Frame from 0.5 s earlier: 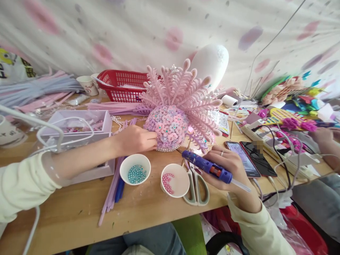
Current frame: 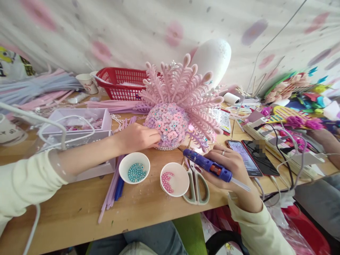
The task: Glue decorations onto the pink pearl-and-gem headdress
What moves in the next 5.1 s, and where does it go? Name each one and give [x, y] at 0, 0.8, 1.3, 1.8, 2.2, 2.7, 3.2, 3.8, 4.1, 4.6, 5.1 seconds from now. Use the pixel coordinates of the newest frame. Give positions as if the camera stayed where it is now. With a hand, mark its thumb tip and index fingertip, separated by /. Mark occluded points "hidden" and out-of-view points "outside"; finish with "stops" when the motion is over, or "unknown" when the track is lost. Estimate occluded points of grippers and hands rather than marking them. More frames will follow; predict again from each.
blue hot glue gun: [209, 166] [225, 171] [247, 174] [228, 161] [230, 167] stops
left hand: [158, 143]/[152, 143] [152, 93]/[164, 99] [119, 97]/[113, 101] unknown
right hand: [199, 166]/[202, 165] [215, 172]/[221, 178] [241, 168]/[230, 179] [221, 159]/[218, 160] [260, 237]/[252, 229] outside outside unknown

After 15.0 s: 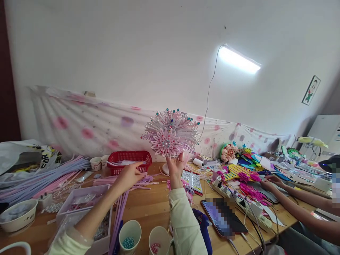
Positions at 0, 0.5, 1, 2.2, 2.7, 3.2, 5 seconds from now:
pink pearl-and-gem headdress: [171, 135] [165, 136] [165, 137] [165, 137] [165, 137] [165, 139] [168, 144]
right hand: [181, 149]/[176, 144] [176, 148]/[170, 144] [177, 150]/[173, 147] [176, 154]/[172, 150] [175, 154]/[171, 152] [176, 155]/[172, 153] [176, 157]/[174, 157]

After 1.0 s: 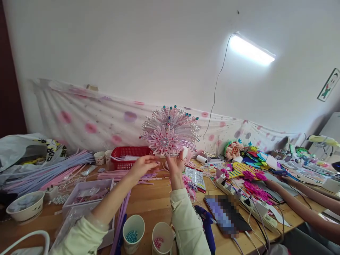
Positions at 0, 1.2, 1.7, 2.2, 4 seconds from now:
pink pearl-and-gem headdress: [169, 133] [169, 133] [169, 134] [170, 135] [172, 140]
left hand: [158, 163]/[159, 161] [167, 161]/[168, 161] [168, 163]/[169, 164] [170, 173]/[173, 169] [167, 181]/[167, 173]
right hand: [182, 147]/[177, 144] [180, 151]/[176, 147] [179, 151]/[176, 149] [180, 152]/[176, 150] [181, 154]/[178, 154]

